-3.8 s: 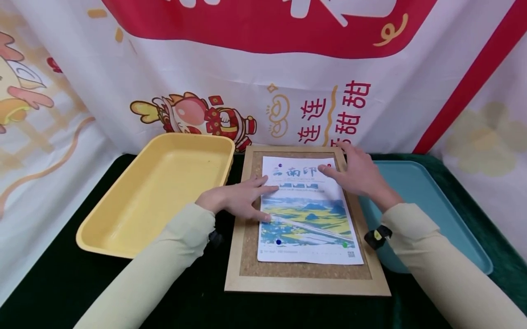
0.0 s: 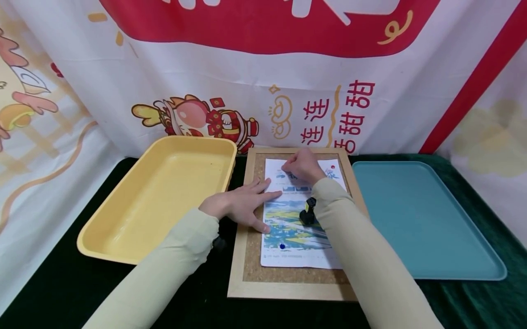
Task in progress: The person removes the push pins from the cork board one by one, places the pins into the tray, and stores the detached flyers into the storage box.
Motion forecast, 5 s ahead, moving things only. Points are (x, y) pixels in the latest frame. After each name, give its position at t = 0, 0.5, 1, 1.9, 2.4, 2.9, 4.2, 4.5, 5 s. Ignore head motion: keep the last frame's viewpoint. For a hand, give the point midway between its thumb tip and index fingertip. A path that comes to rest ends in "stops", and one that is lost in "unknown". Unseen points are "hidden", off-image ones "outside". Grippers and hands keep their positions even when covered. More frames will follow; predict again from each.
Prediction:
purple push pin: (282, 168) hidden hidden (288, 169) (292, 168) (308, 166) hidden hidden hidden
right hand: (280, 169) (283, 170) (283, 169) (283, 166) (287, 167) (303, 164) (327, 164) (333, 162) (345, 161)

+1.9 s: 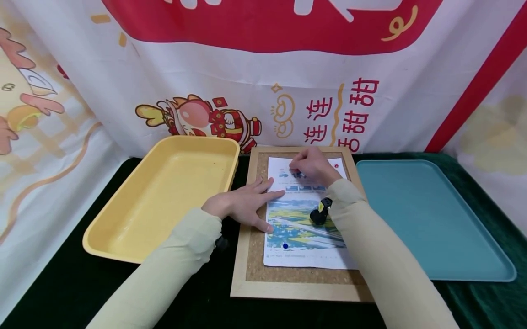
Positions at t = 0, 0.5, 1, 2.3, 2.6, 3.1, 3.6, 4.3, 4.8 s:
purple push pin: (291, 168) (295, 167) (311, 165) hidden hidden hidden hidden hidden hidden
right hand: (286, 166) (290, 166) (306, 163) (331, 163) (336, 161) (348, 160) (366, 158) (375, 167) (375, 172)

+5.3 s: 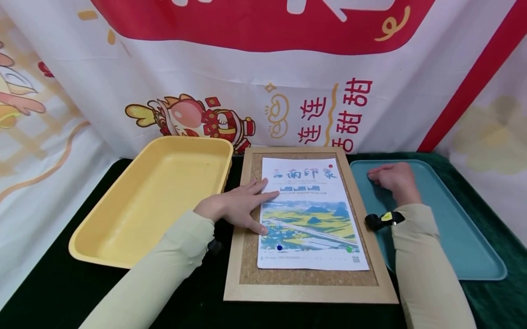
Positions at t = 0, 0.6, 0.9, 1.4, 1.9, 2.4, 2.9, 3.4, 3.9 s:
right hand: (367, 173) (366, 167) (358, 157) (344, 154) (332, 159) (331, 164) (329, 166) stops

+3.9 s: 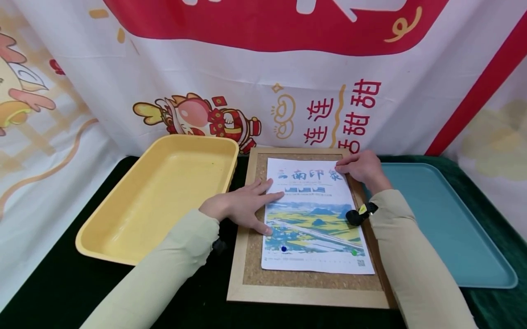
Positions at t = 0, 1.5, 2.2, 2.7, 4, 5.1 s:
right hand: (332, 166) (334, 168) (337, 171) (337, 172) (355, 163) (382, 178)

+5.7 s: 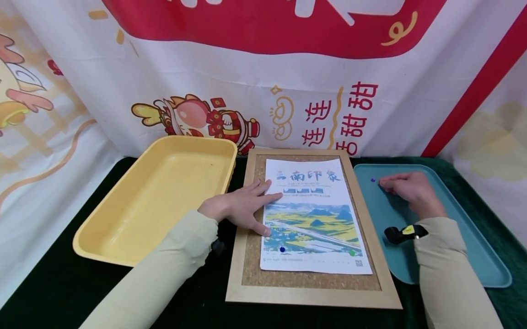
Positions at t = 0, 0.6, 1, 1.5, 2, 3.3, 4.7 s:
right hand: (379, 180) (378, 180) (378, 180) (379, 178) (373, 173) (301, 194) (280, 233)

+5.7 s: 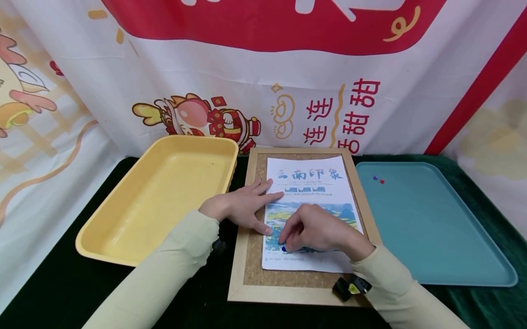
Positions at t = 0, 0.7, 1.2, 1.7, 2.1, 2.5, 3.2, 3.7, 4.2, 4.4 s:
dark blue push pin: (284, 249) (283, 248) (283, 248) hidden hidden hidden (282, 243) (284, 237) (294, 225) (299, 219)
right hand: (279, 245) (279, 248) (280, 248) (280, 248) (280, 248) (282, 248) (280, 244) (283, 237) (291, 224) (295, 218)

